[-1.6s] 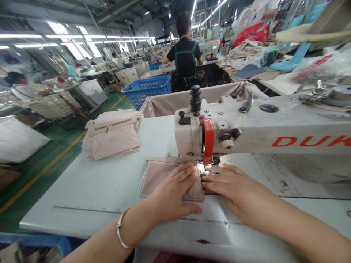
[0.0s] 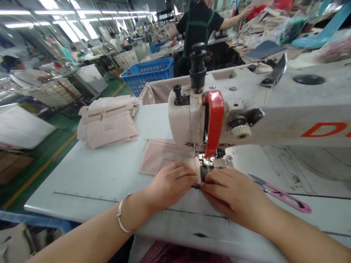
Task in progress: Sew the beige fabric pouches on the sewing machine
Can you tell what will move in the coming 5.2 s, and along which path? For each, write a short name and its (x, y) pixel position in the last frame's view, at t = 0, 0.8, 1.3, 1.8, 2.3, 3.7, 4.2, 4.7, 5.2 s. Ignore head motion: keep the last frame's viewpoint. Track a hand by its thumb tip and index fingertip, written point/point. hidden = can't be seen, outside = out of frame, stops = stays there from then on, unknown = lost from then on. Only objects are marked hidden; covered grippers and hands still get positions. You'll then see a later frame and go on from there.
beige zippered fabric pouch: (168, 159) (167, 155) (167, 144) (167, 142) (169, 202) (182, 202) (181, 198) (181, 198) (179, 195)
left hand: (194, 183)/(201, 182) (193, 178)/(200, 180) (192, 161)/(198, 162) (191, 157)/(196, 158) (194, 168)/(196, 169) outside (186, 243)/(199, 235) (197, 254)/(205, 249) (195, 250)/(199, 249)
right hand: (208, 192)/(201, 192) (209, 188)/(197, 181) (207, 183)/(198, 171) (206, 181)/(198, 172) (209, 182)/(197, 173) (228, 255)/(215, 255) (213, 254)/(207, 253) outside/(208, 261) (213, 257)/(199, 251)

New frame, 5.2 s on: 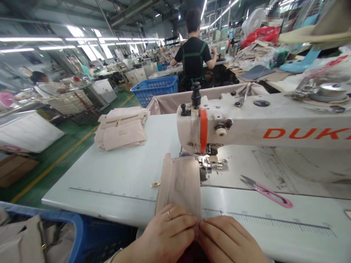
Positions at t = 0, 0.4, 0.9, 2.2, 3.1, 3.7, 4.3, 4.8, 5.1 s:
beige zippered fabric pouch: (180, 190) (180, 177) (181, 161) (178, 142) (169, 173) (171, 183) (169, 182) (171, 179) (172, 178)
left hand: (194, 236)/(197, 237) (192, 212)/(200, 212) (193, 186)/(199, 187) (192, 159)/(196, 161) (194, 199)/(196, 187) (201, 201)/(204, 195) (201, 202)/(204, 198) (197, 198)/(202, 190) (198, 196)/(203, 189)
right hand: (208, 239)/(197, 237) (207, 220)/(196, 213) (205, 196)/(196, 187) (201, 178)/(196, 171) (210, 183)/(200, 180) (210, 178)/(197, 166) (210, 178)/(199, 166) (212, 183)/(202, 184) (210, 186)/(203, 187)

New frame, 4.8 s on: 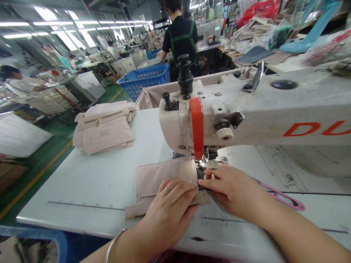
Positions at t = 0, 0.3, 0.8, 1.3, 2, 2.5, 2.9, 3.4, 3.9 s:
beige zippered fabric pouch: (165, 186) (165, 184) (166, 181) (164, 164) (165, 150) (166, 154) (165, 156) (165, 155) (166, 151)
left hand: (195, 206)/(200, 196) (196, 204)/(202, 195) (197, 205)/(202, 198) (192, 184)/(196, 183) (186, 172)/(189, 170) (189, 171)/(191, 170) (191, 175)/(197, 173) (191, 170)/(196, 172) (191, 163)/(195, 164)
right hand: (211, 186)/(200, 187) (209, 190)/(201, 190) (210, 188)/(197, 186) (211, 184)/(195, 175) (210, 168)/(217, 173) (205, 174)/(200, 176) (202, 178)/(196, 176) (203, 174)/(196, 172) (204, 168)/(198, 168)

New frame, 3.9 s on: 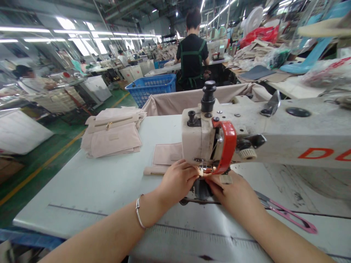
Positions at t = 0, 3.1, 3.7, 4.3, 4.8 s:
beige zippered fabric pouch: (114, 135) (144, 200) (164, 238) outside outside
left hand: (198, 174)/(202, 175) (132, 213)/(133, 205) (167, 210)/(170, 205) outside (165, 246)/(164, 242)
right hand: (211, 180)/(205, 179) (199, 216)/(191, 198) (189, 222)/(186, 212) outside outside

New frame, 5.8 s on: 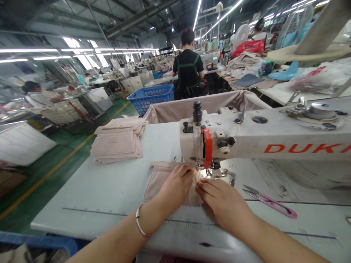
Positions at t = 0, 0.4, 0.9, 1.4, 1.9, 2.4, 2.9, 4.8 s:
beige zippered fabric pouch: (172, 183) (173, 182) (173, 180) (173, 181) (173, 180) (173, 175) (174, 174) (166, 185)
left hand: (194, 179)/(200, 176) (193, 178)/(199, 174) (199, 207)/(203, 191) (191, 186)/(199, 180) (197, 200)/(206, 192) (197, 194)/(204, 192) (197, 197)/(205, 197) unknown
right hand: (207, 197)/(196, 189) (207, 196)/(197, 190) (232, 193)/(209, 187) (220, 180)/(218, 176) (208, 214)/(203, 212) (209, 205)/(201, 204) (213, 200)/(205, 201) (209, 192)/(200, 185)

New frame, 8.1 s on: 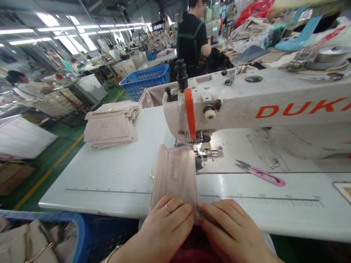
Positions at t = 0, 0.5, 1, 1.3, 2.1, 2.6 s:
beige zippered fabric pouch: (175, 181) (175, 172) (174, 156) (173, 145) (172, 131) (159, 151)
left hand: (192, 226)/(198, 219) (189, 204)/(194, 206) (188, 179)/(193, 180) (188, 168)/(193, 169) (189, 149)/(191, 151) (189, 155)/(191, 156)
right hand: (209, 226)/(201, 223) (203, 210)/(194, 202) (201, 187)/(192, 181) (200, 176)/(192, 169) (200, 166)/(194, 159) (200, 167)/(193, 160)

